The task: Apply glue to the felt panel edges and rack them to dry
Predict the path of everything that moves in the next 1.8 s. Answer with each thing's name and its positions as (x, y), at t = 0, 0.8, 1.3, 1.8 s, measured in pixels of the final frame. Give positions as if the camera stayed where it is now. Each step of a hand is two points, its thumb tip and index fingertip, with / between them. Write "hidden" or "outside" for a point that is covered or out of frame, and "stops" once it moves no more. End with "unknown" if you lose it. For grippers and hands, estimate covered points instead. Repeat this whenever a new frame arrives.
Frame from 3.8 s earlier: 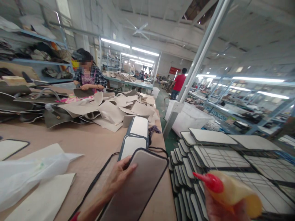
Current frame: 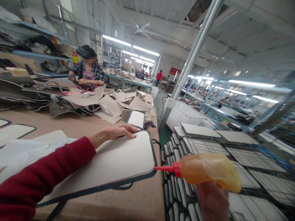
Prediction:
glue squeeze bottle with red nozzle: (206, 170) (199, 159) (188, 154) (187, 154)
cream felt panel with dark trim: (106, 166) (120, 169) (122, 168) (125, 169)
left hand: (136, 138)/(144, 137) (139, 132)/(142, 129) (138, 128)/(137, 126) (136, 127)/(136, 126)
right hand: (208, 172)/(211, 159) (201, 161)/(205, 161) (190, 155)/(192, 151) (189, 157)/(192, 151)

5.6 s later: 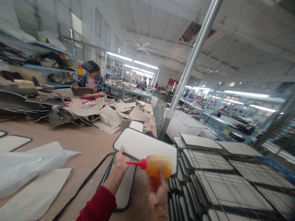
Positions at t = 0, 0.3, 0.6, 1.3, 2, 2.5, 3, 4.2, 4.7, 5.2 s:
glue squeeze bottle with red nozzle: (157, 166) (168, 168) (155, 176) (204, 161) (199, 162) (203, 171) hidden (203, 182) (198, 180) (190, 181)
cream felt panel with dark trim: hidden (155, 154) (138, 157) (113, 164) (109, 167) (110, 166) (107, 164) (113, 173) (118, 174) (123, 172)
right hand: (162, 167)/(160, 163) (174, 170)/(170, 165) (163, 177)/(159, 168) (208, 162)/(208, 154) (202, 166)/(205, 156) (206, 176)/(206, 163) unknown

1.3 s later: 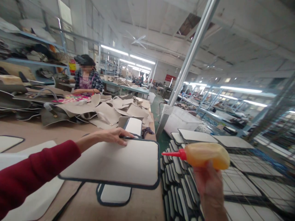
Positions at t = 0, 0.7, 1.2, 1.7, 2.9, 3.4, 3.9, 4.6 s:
glue squeeze bottle with red nozzle: (204, 156) (199, 157) (203, 165) hidden (204, 176) (198, 174) (190, 175) (180, 176)
cream felt panel with dark trim: (113, 161) (109, 165) (110, 165) (107, 162) (113, 170) (118, 171) (124, 169) (134, 157)
left hand: (127, 145)/(135, 138) (122, 147)/(132, 141) (125, 144)/(134, 141) (123, 143)/(131, 140) (125, 146)/(131, 140) (127, 148)/(132, 142) (132, 144)/(134, 138) (136, 136)/(134, 132)
right hand: (208, 157)/(207, 148) (202, 160)/(204, 150) (206, 170)/(206, 158) unknown

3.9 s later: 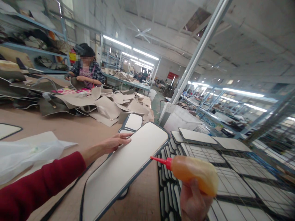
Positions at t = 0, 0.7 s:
glue squeeze bottle with red nozzle: (192, 176) (181, 176)
cream felt panel with dark trim: (124, 165) (134, 154)
left hand: (133, 140)/(135, 135) (137, 133)/(135, 128)

